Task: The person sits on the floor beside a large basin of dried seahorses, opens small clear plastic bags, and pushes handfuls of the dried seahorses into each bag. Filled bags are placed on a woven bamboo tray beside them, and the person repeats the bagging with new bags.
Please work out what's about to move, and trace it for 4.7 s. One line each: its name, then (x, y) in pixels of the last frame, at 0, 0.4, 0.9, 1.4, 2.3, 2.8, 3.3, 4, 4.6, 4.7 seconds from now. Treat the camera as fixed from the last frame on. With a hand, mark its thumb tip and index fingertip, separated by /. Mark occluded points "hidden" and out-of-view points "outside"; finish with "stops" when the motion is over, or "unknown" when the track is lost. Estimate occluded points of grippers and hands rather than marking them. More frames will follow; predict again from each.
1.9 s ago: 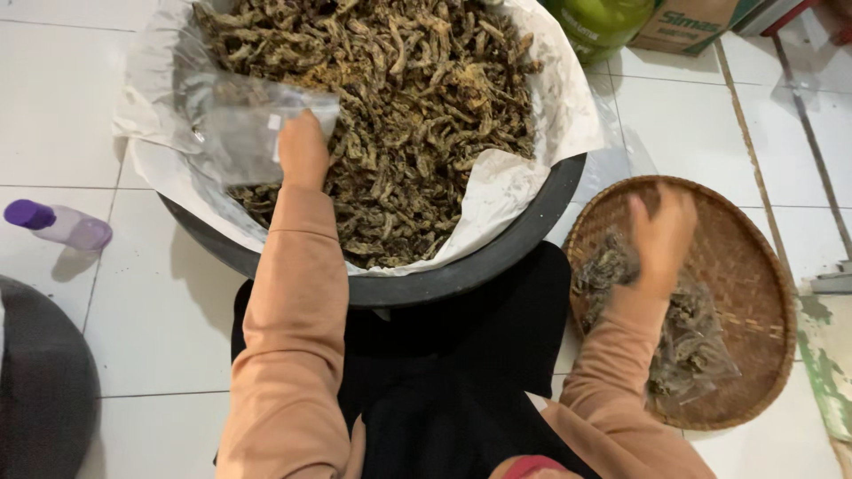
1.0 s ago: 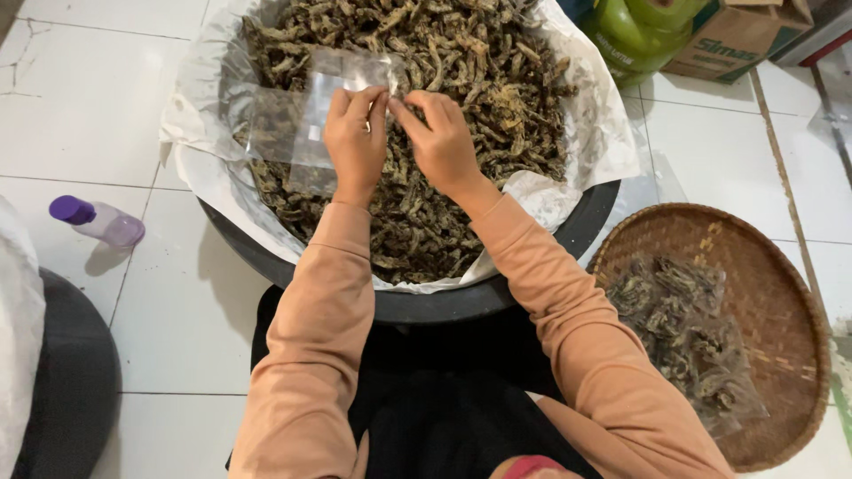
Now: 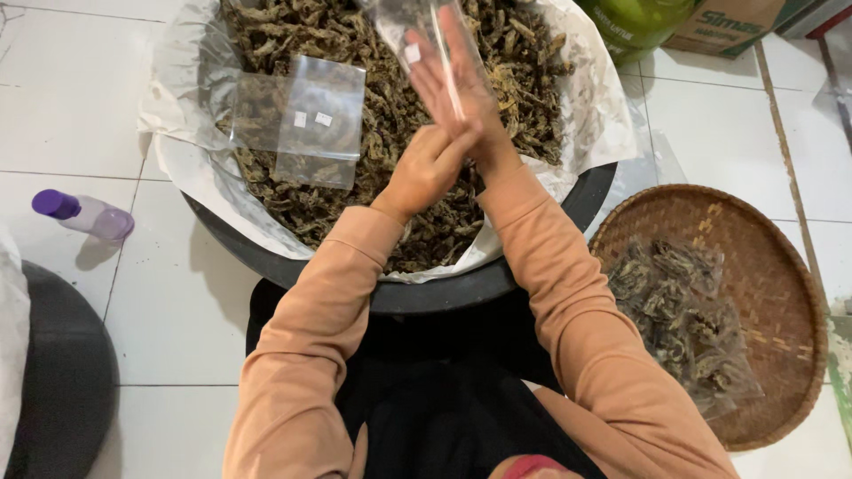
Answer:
small clear plastic bag: (429, 56) (386, 83) (298, 110) (358, 87) (384, 79) (370, 75) (369, 68) (322, 74) (358, 79) (361, 81)
handful of dried seahorses: hidden hidden hidden (440, 49) (405, 59) (377, 67) (373, 98) (312, 101) (340, 111) (343, 112)
left hand: (459, 152)/(477, 131) (420, 116)/(389, 76) (236, 74)/(222, 63) (275, 85)/(294, 82) (305, 101)/(339, 92) (302, 113)/(333, 104) (300, 110)/(334, 88) (252, 96)/(294, 72) (278, 97)/(319, 76) (280, 96)/(319, 80)
right hand: (452, 66)/(448, 15) (384, 116)/(371, 63) (394, 110)/(379, 82) (412, 87)/(411, 30) unknown

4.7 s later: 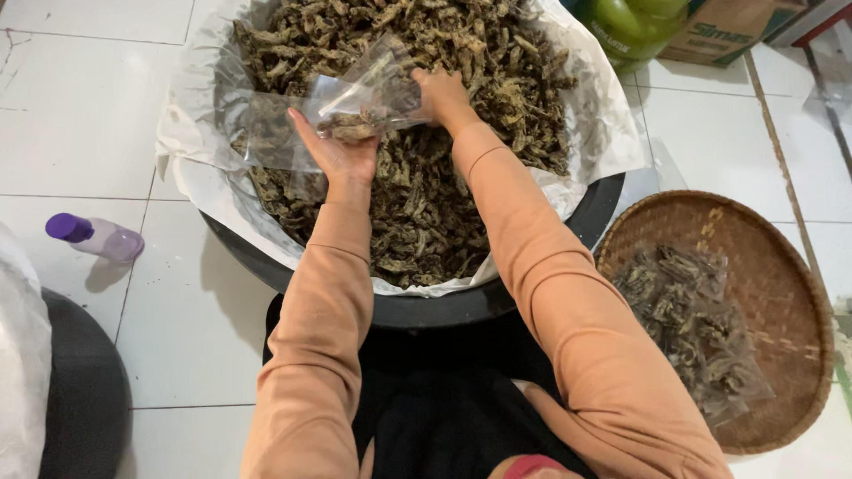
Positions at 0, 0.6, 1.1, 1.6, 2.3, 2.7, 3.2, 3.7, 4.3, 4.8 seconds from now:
small clear plastic bag: (366, 97) (384, 93) (384, 99) (370, 103) (358, 107) (342, 96) (345, 100) (361, 101) (367, 108) (383, 98)
handful of dried seahorses: (426, 82) (475, 32) (425, 83) (376, 109) hidden hidden hidden hidden hidden hidden
handful of dried seahorses: hidden hidden hidden hidden hidden outside outside (426, 87) (390, 109) hidden
left hand: (288, 115)/(324, 97) (301, 119)/(342, 97) (311, 117)/(343, 101) (300, 103)/(314, 80) (313, 94)/(327, 83) (290, 107)/(309, 87) (300, 121)/(320, 105) (317, 112)/(337, 95) (329, 109)/(353, 95) (369, 102)/(394, 94)
right hand: (414, 105)/(412, 73) (481, 46)/(483, 28) (439, 94)/(427, 68) (415, 146)/(416, 149) (394, 133)/(372, 133) (371, 23)/outside outside (419, 109)/(422, 85) (410, 126)/(406, 114) (409, 159)/(400, 97)

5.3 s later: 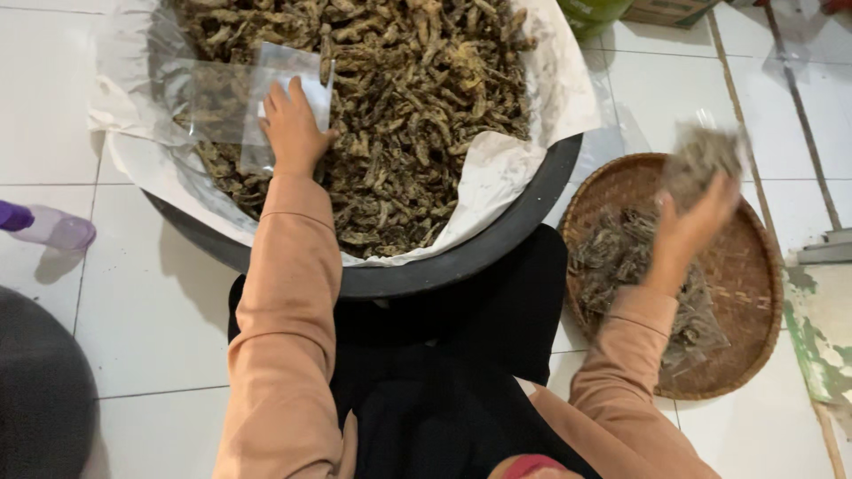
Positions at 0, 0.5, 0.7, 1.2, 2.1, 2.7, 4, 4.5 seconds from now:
small clear plastic bag: (702, 162) (688, 298) (677, 305) stops
small clear plastic bag: (286, 106) (273, 108) (264, 80) (383, 57) (330, 56) (349, 14) (253, 74) (274, 72)
left hand: (337, 131)/(293, 74) (284, 103)/(275, 87) (244, 74)/(242, 78) (385, 88)/(374, 88) (316, 58)/(313, 58) (379, 82)/(382, 54) (206, 120)/(233, 85) (220, 115)/(262, 90)
right hand: (665, 190)/(722, 168) (700, 288)/(719, 294) (697, 276)/(729, 275) outside (355, 77)/(347, 60) (385, 65)/(378, 23) outside outside

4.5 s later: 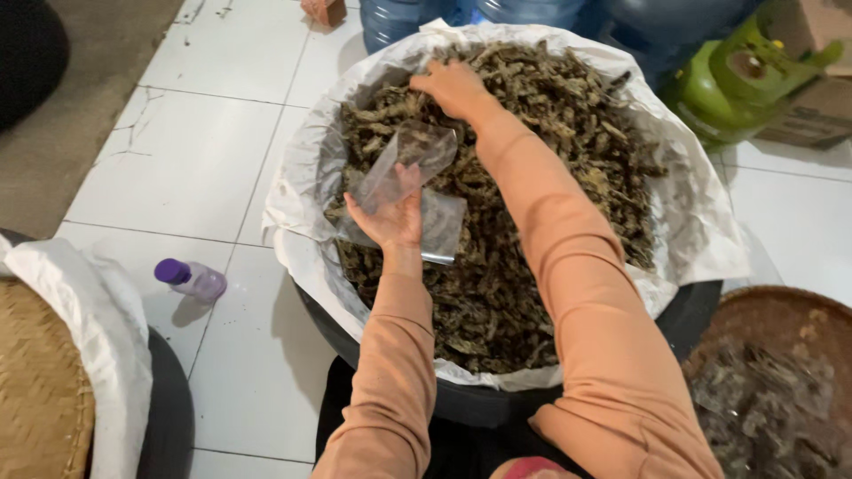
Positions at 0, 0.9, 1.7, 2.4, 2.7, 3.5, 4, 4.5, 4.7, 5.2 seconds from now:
small clear plastic bag: (402, 168) (454, 158) (452, 153) (480, 163) (465, 175) (475, 170) (461, 164) (450, 177) (454, 185) (440, 171)
handful of dried seahorses: (434, 77) (509, 148) (448, 161) (469, 173) hidden hidden hidden hidden hidden hidden
handful of dried seahorses: hidden hidden (503, 208) (506, 185) (509, 169) (500, 172) hidden hidden hidden hidden
left hand: (345, 194)/(381, 172) (398, 188)/(438, 167) (383, 191)/(420, 171) (401, 189)/(443, 178) (399, 195)/(442, 171) (407, 187)/(444, 167) (395, 185)/(436, 163) (383, 179)/(417, 157) (376, 173)/(411, 150) (406, 165)/(424, 153)
right hand: (434, 86)/(401, 76) (489, 189)/(472, 137) (506, 253)/(495, 214) unknown

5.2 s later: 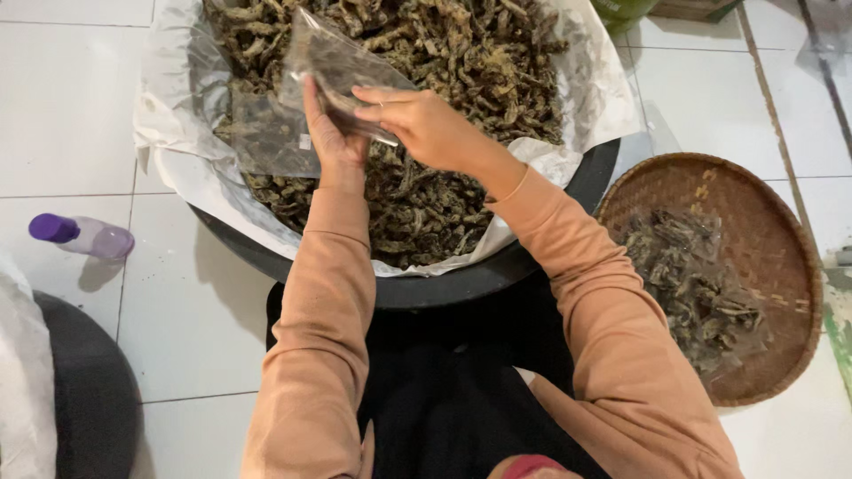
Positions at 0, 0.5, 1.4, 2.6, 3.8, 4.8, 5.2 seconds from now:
small clear plastic bag: (343, 77) (325, 80) (302, 84) (316, 76) (347, 71) (722, 210) (709, 281)
handful of dried seahorses: hidden hidden (404, 147) (423, 75) (414, 82) hidden hidden
left hand: (309, 79)/(328, 66) (288, 78)/(302, 64) (267, 87)/(281, 71) (281, 87)/(304, 76) (323, 75)/(343, 66) (374, 159)/(345, 110) (348, 148)/(320, 104)
right hand: (389, 120)/(359, 110) (401, 163)/(401, 160) (404, 170)/(398, 141) (420, 94)/(400, 75) (431, 102)/(426, 92) (687, 214)/(737, 201) (714, 251)/(755, 256)

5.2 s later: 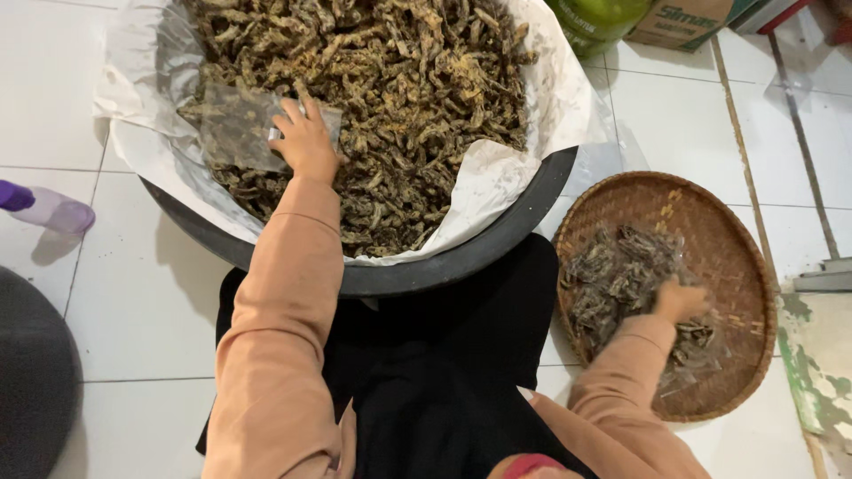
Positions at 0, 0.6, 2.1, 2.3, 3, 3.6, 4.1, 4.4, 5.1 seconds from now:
small clear plastic bag: (672, 299) (649, 279) stops
small clear plastic bag: (266, 129) (314, 92) (238, 52) (271, 52) (290, 60) (326, 59) (354, 88) stops
handful of dried seahorses: hidden hidden hidden (302, 108) (331, 115) (460, 9) (447, 37) (438, 38) (395, 46)
left hand: (328, 145)/(301, 99) (284, 63)/(293, 73) (133, 97)/(127, 74) (167, 92)/(197, 62) (192, 96)/(222, 71) (237, 82)/(268, 92) (272, 72)/(304, 83) (264, 77)/(301, 87) (276, 89)/(330, 80)
right hand: (680, 271)/(717, 277) (367, 99)/(356, 82) (356, 120)/(301, 88) (295, 111)/(250, 100) (346, 129)/(317, 118) (441, 20)/outside (439, 53)/(430, 28) (440, 45)/(430, 18) (399, 59)/(397, 22)

